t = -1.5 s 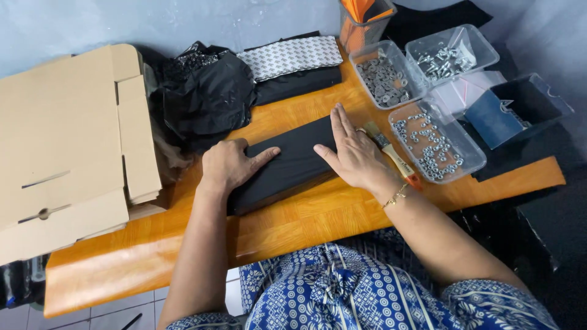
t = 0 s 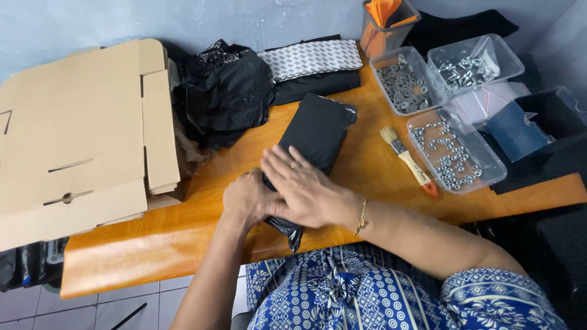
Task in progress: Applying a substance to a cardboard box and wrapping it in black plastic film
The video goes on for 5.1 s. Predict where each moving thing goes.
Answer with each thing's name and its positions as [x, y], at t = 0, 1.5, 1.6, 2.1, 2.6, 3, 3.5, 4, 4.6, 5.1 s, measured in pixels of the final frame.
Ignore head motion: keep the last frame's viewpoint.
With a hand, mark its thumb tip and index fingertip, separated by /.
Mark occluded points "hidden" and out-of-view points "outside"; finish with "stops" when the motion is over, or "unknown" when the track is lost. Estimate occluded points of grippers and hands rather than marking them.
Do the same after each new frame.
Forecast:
box wrapped in black plastic: [307, 160] [304, 167] [303, 165] [309, 163] [328, 158] [328, 153] [349, 152] [325, 162] [311, 155] [303, 153]
left hand: [291, 193]/[260, 188] [299, 191]/[261, 191] [301, 188]/[261, 190] [313, 188]/[273, 196] [329, 176]/[312, 202] [284, 185]/[274, 136] [299, 163]/[310, 131] [278, 192]/[280, 150] [279, 207]/[268, 142] [270, 211]/[267, 143]
right hand: [259, 211]/[263, 160] [295, 154]/[294, 124] [314, 119]/[324, 94] [318, 156]/[340, 123] [332, 143]/[330, 105] [311, 219]/[326, 152] [369, 214]/[354, 166] [365, 197]/[344, 154] [368, 167]/[350, 130] [375, 167]/[351, 124]

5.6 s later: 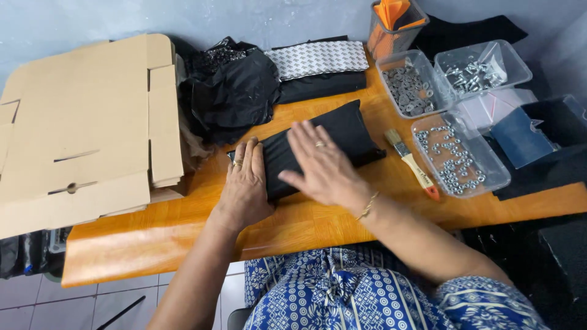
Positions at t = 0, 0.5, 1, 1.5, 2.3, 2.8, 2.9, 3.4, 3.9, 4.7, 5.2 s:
box wrapped in black plastic: [305, 151] [311, 149] [306, 153] [304, 155] [305, 152] [305, 157] [305, 155] [311, 153] [317, 167] [322, 175] [340, 149]
left hand: [274, 209]/[259, 146] [276, 208]/[259, 146] [275, 209]/[255, 144] [267, 220]/[221, 151] [263, 162]/[237, 139] [353, 176]/[330, 143] [325, 176]/[294, 143] [283, 149]/[261, 137] [267, 142]/[234, 121] [298, 146]/[270, 155] [305, 106]/[313, 104]
right hand: [280, 177]/[289, 132] [253, 189]/[264, 139] [329, 120]/[355, 96] [330, 119]/[353, 94] [329, 114]/[350, 88] [331, 114]/[353, 87] [331, 114]/[352, 88] [332, 116]/[350, 85] [327, 143]/[354, 150] [331, 171]/[356, 180] [344, 148]/[345, 140]

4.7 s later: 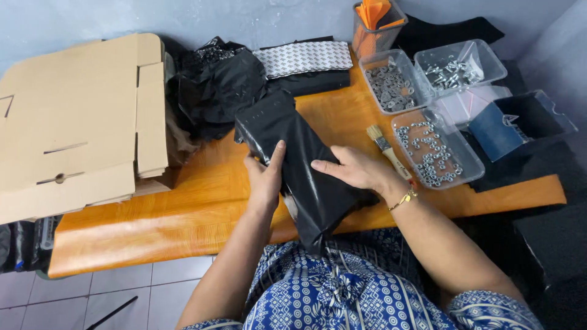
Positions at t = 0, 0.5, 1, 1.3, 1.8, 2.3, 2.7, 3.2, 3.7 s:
box wrapped in black plastic: [301, 167] [310, 138] [338, 139] [375, 138] [436, 153] outside outside outside [572, 297]
left hand: [280, 140]/[255, 150] [280, 98]/[291, 98] [335, 100]/[334, 111] [352, 81]/[381, 93] [416, 88]/[433, 93] [584, 236]/[543, 216] outside/[553, 299] [554, 329]/[570, 301] [512, 319]/[551, 288]
right hand: [310, 163]/[336, 173] [318, 138]/[321, 131] [341, 137]/[344, 129] [386, 137]/[387, 121] [458, 162]/[456, 134] outside outside outside outside

